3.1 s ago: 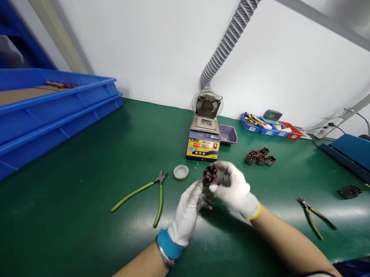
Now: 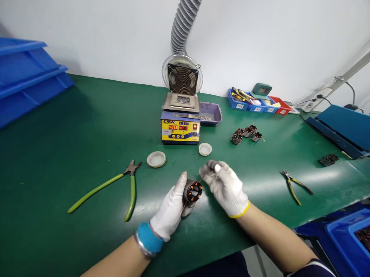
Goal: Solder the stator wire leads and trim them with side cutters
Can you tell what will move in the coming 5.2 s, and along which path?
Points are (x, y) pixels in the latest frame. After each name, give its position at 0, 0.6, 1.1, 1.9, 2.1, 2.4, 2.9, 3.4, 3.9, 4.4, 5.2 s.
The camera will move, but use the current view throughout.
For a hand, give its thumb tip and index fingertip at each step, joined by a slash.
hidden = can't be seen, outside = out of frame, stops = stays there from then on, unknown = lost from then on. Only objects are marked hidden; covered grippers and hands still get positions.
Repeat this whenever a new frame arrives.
copper-wound motor stator: (193, 192) (193, 192) (203, 184) (192, 193) (192, 188) (196, 199) (209, 180) (209, 182) (212, 177) (216, 146) (213, 137)
right hand: (216, 168)/(215, 168) (218, 165)/(219, 172) (211, 178)/(207, 183) (206, 179)/(205, 187) (229, 160)/(225, 162) (200, 208)/(188, 180) (205, 190)/(209, 172) (206, 191)/(210, 174) (208, 188)/(214, 170) (214, 153)/(216, 140) (211, 140)/(213, 139)

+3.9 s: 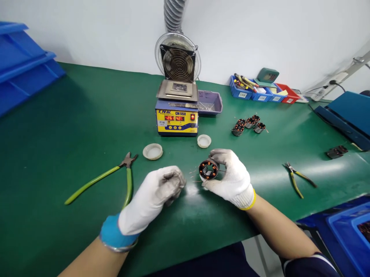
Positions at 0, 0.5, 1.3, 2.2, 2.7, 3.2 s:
copper-wound motor stator: (209, 170) (215, 137) (211, 127) (183, 68) (183, 69) (197, 92)
left hand: (190, 181)/(183, 192) (193, 179)/(193, 183) (201, 190)/(203, 185) (203, 198)/(201, 194) stops
right hand: (205, 181)/(211, 163) (213, 144)/(215, 131) (209, 131)/(212, 130) (183, 77)/(183, 81) (175, 75)/(184, 70) (192, 90)/(197, 89)

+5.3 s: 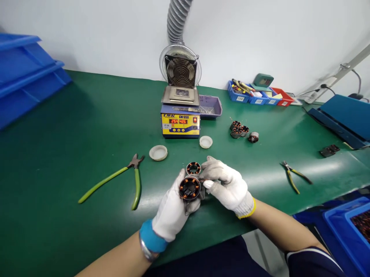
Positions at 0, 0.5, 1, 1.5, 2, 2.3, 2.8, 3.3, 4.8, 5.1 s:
copper-wound motor stator: (190, 189) (194, 197) (197, 200) (198, 187) (194, 191) (195, 195) (194, 189) (199, 193) (210, 180) (212, 181)
right hand: (205, 186)/(201, 183) (207, 193)/(204, 196) (210, 196)/(205, 200) (213, 183)/(214, 188) (212, 187)/(211, 167) (213, 194)/(210, 175) (234, 167)/(233, 167) (211, 184)/(209, 187) (205, 194)/(205, 167) (210, 196)/(204, 169)

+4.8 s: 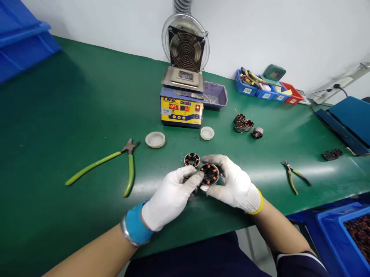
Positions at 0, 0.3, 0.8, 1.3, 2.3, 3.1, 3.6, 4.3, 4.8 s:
copper-wound motor stator: (210, 175) (213, 176) (210, 174) (211, 171) (219, 168) (216, 128) (212, 125) (195, 56) (191, 44)
left hand: (205, 172)/(203, 181) (190, 162)/(186, 178) (200, 179)/(204, 178) (208, 182)/(201, 190) (184, 156)/(177, 168) (211, 203)/(205, 207) (212, 203)/(203, 207) (212, 208)/(208, 203) (211, 210)/(208, 203)
right hand: (204, 189)/(206, 160) (209, 191)/(204, 162) (202, 191)/(207, 160) (206, 184)/(210, 158) (214, 180)/(216, 157) (213, 134)/(214, 123) (212, 125)/(211, 123) (201, 68)/(195, 61) (180, 47)/(190, 52)

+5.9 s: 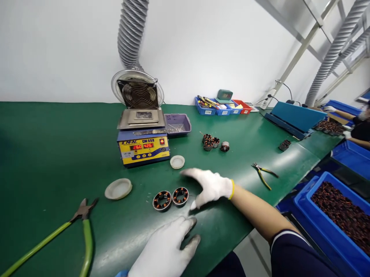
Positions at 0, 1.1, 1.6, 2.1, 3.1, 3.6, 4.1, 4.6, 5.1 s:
copper-wound motor stator: (225, 146) hidden (174, 215) (175, 213) (179, 217) (180, 220) (182, 218) (194, 196) (194, 193)
right hand: (191, 207)/(182, 171) (165, 236)/(158, 206) (168, 216)/(172, 209) (167, 224)/(166, 222) (173, 246)/(164, 203) (173, 211)/(176, 212) (166, 252)/(144, 220) (182, 214)/(179, 192) (185, 206)/(180, 188)

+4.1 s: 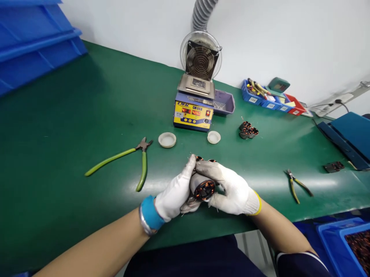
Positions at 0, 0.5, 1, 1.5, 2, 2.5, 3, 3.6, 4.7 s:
copper-wound motor stator: (202, 187) (222, 173) (226, 170) (229, 169) (226, 133) (224, 129) (222, 124) (208, 66) (228, 73)
left hand: (196, 157)/(197, 195) (207, 185)/(201, 191) (213, 185)/(205, 196) (204, 169)/(202, 177) (219, 198)/(218, 201) (221, 200)/(218, 200) (222, 203)/(221, 200) (221, 205)/(222, 194) (219, 204)/(220, 194)
right hand: (204, 204)/(196, 171) (219, 183)/(223, 163) (223, 177)/(225, 160) (225, 176)/(229, 160) (226, 140)/(226, 130) (223, 135)/(224, 124) (223, 125)/(222, 127) (210, 75)/(203, 71) (222, 73)/(224, 75)

